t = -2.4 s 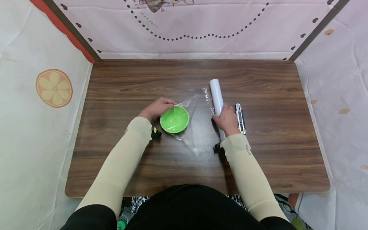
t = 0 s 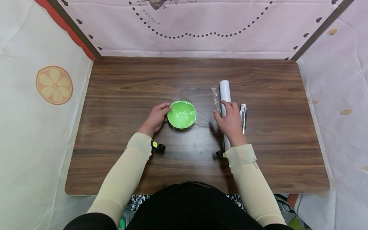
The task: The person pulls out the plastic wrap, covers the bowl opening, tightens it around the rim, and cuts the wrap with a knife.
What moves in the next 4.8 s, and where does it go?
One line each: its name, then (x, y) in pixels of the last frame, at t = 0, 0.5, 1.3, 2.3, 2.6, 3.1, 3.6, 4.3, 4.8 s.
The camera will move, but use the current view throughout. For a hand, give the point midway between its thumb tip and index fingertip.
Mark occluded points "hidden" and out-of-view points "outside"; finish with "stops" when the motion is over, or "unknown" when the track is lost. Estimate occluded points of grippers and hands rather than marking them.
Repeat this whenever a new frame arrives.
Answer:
green bowl: (182, 115) (182, 116) (182, 118) (184, 117) (183, 117) (185, 120) (191, 119) (191, 120) (191, 128)
clear sheet of plastic wrap: (186, 114) (185, 115) (184, 116) (184, 117) (183, 117) (185, 119) (191, 118) (190, 119) (191, 127)
left hand: (166, 107) (163, 106) (180, 106) (169, 104) (169, 103) (170, 108) (172, 107) (176, 110) (179, 117)
right hand: (210, 106) (195, 116) (181, 114) (186, 113) (187, 111) (188, 113) (195, 111) (197, 112) (197, 107)

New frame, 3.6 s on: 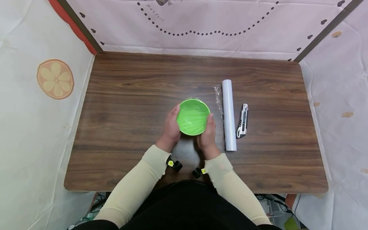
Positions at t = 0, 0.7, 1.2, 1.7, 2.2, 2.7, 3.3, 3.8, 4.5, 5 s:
green bowl: (193, 118) (193, 118) (193, 127) (194, 128) (197, 121) (198, 118) (193, 115) (193, 117) (201, 117) (194, 111)
clear sheet of plastic wrap: (193, 117) (193, 118) (193, 126) (194, 127) (197, 120) (198, 117) (193, 115) (193, 116) (201, 117) (194, 110)
left hand: (175, 105) (179, 108) (181, 115) (183, 112) (182, 106) (178, 103) (174, 104) (176, 105) (180, 114) (173, 107)
right hand: (198, 110) (200, 111) (201, 106) (194, 111) (198, 112) (204, 108) (202, 109) (202, 109) (210, 109) (201, 104)

